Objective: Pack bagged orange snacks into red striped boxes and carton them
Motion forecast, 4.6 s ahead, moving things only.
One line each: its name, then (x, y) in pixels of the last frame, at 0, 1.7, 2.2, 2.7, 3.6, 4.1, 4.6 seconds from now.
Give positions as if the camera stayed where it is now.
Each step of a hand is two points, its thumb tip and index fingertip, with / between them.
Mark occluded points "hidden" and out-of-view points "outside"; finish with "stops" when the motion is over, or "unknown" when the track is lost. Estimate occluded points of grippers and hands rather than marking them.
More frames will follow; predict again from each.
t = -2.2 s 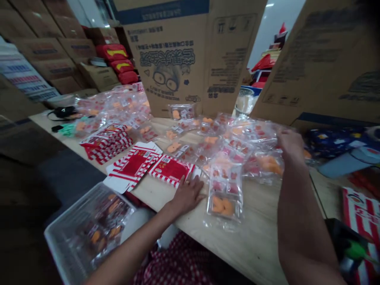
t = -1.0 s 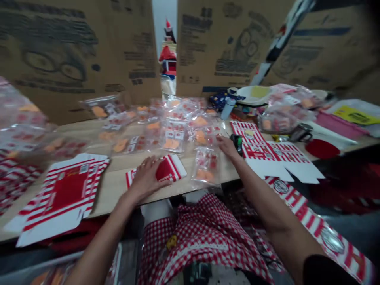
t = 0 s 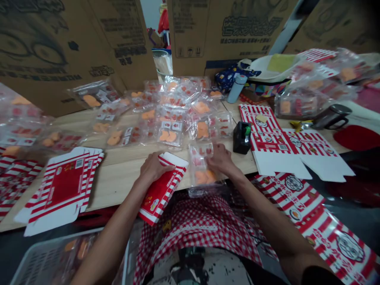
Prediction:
red striped snack box: (161, 188) hidden (173, 216) (172, 215) (172, 210) (172, 211) (179, 212)
clear bag of orange snacks: (204, 165) (169, 123) (168, 136) (159, 135) (160, 97) (161, 117) (171, 134)
right hand: (208, 159)/(214, 143) (191, 124)/(195, 94) (190, 131)/(180, 106) (182, 127)/(180, 98) (192, 105)/(206, 59) (187, 124)/(193, 90) (190, 116)/(174, 97)

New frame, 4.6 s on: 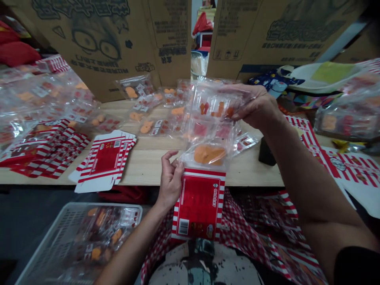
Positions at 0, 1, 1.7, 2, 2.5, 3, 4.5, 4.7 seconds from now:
red striped snack box: (199, 203) (190, 203) (188, 205) (192, 205) (191, 208) (185, 208) stops
clear bag of orange snacks: (211, 127) (203, 125) (201, 127) (208, 131) (187, 146) (172, 147) (177, 168) (178, 169)
left hand: (182, 163)/(177, 153) (178, 164)/(181, 160) (171, 166)/(178, 166) (172, 167)/(171, 166) (175, 166)/(166, 155) (171, 167)/(166, 158) (153, 168)/(158, 156) (157, 170)/(164, 167)
right hand: (233, 113)/(221, 93) (223, 125)/(224, 101) (205, 145)/(199, 136) (211, 150)/(207, 145) (202, 159)/(208, 164) (198, 157)/(200, 160) (190, 163)/(183, 166) (190, 170)/(183, 171)

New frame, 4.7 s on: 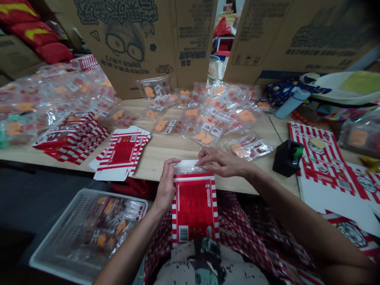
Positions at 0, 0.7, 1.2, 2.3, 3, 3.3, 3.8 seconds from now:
red striped snack box: (195, 207) (194, 148) (191, 146) (193, 148) (195, 150) (193, 151) (192, 152)
left hand: (172, 165)/(177, 164) (178, 141)/(180, 139) (175, 137)/(167, 134) (183, 142)/(186, 142) (191, 142)/(185, 130) (191, 145)/(189, 141) (189, 143)/(184, 133)
right hand: (203, 169)/(196, 170) (217, 151)/(205, 138) (212, 143)/(206, 130) (211, 141)/(201, 135) (207, 144)/(197, 138) (205, 141)/(203, 145) (203, 142)/(198, 144)

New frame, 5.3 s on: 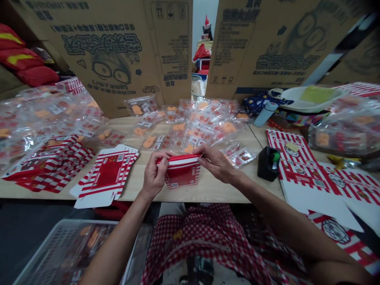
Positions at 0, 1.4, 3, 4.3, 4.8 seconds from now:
red striped snack box: (183, 171) (201, 165) (214, 167) (218, 169) (57, 123)
left hand: (166, 160)/(169, 159) (197, 162)/(208, 153) (208, 164)/(210, 166) (211, 165)/(210, 162) (42, 141)/(39, 130)
right hand: (198, 159)/(194, 159) (239, 158)/(232, 149) (274, 173)/(274, 179) (213, 176)/(228, 153) unknown

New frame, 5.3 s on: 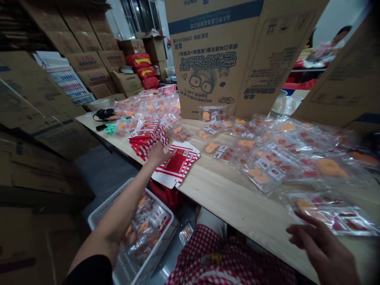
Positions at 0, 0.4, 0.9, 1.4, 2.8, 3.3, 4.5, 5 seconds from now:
red striped snack box: (176, 162) (177, 164) (227, 172) (264, 204) (273, 180) (256, 217) (252, 250) (256, 250)
left hand: (169, 155)/(159, 144) (177, 166)/(162, 155) (209, 179)/(206, 161) (253, 204)/(252, 181) (255, 182)/(253, 184) (248, 184)/(241, 170) (248, 206)/(244, 201) (252, 200)/(249, 201)
right hand: (290, 224)/(288, 213) (244, 206)/(238, 196) (261, 186)/(256, 163) (275, 190)/(272, 199) (297, 161)/(280, 168) (281, 195)/(278, 183) (277, 217)/(274, 218) (284, 218)/(277, 219)

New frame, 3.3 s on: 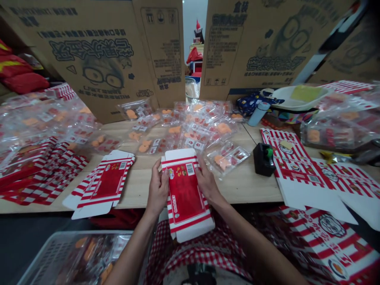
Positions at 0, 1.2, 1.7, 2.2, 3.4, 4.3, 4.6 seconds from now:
red striped snack box: (186, 194) (184, 225) (183, 225) (186, 227) (204, 172) (209, 168) (209, 168)
left hand: (169, 172)/(165, 161) (171, 191)/(170, 188) (169, 186)/(172, 187) (164, 199)/(174, 188) (190, 169)/(196, 159) (204, 168)/(205, 165) (205, 168)/(206, 168)
right hand: (197, 166)/(195, 158) (194, 186)/(194, 188) (195, 185)/(193, 188) (198, 190)/(202, 191) (263, 164)/(275, 160) (270, 168)/(276, 172) (269, 173)/(275, 179)

